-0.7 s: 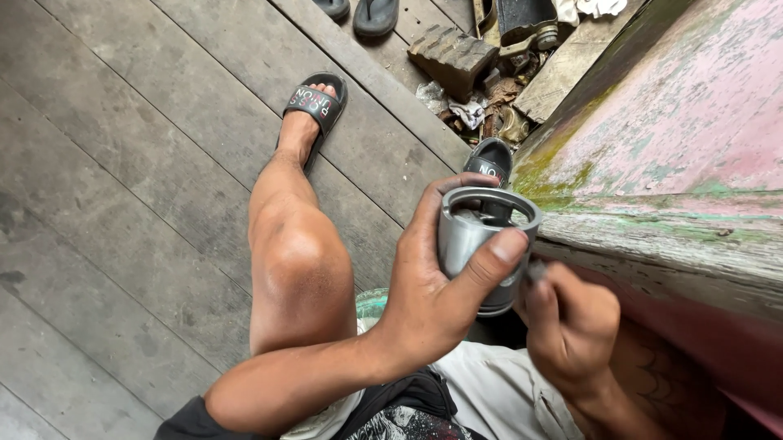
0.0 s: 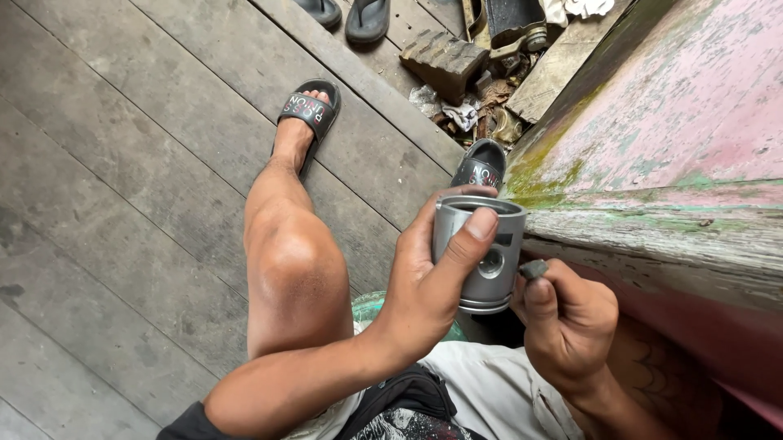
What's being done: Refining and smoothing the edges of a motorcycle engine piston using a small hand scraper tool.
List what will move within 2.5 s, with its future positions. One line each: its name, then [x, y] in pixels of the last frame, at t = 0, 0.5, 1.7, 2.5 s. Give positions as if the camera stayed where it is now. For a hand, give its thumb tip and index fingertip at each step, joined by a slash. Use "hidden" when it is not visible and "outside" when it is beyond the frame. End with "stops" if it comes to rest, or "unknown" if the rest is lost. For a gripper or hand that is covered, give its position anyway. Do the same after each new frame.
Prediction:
silver metal engine piston: [480, 254] [471, 249] [490, 254] [500, 255]
small scraper tool with yellow band: [532, 270] [509, 279] [584, 277] [579, 278]
left hand: [484, 224]/[495, 198] [467, 203]/[497, 209] [486, 226]/[521, 195] [523, 293]/[538, 197]
right hand: [530, 280]/[518, 298] [511, 293]/[519, 328] [530, 315]/[548, 302] [515, 318]/[537, 300]

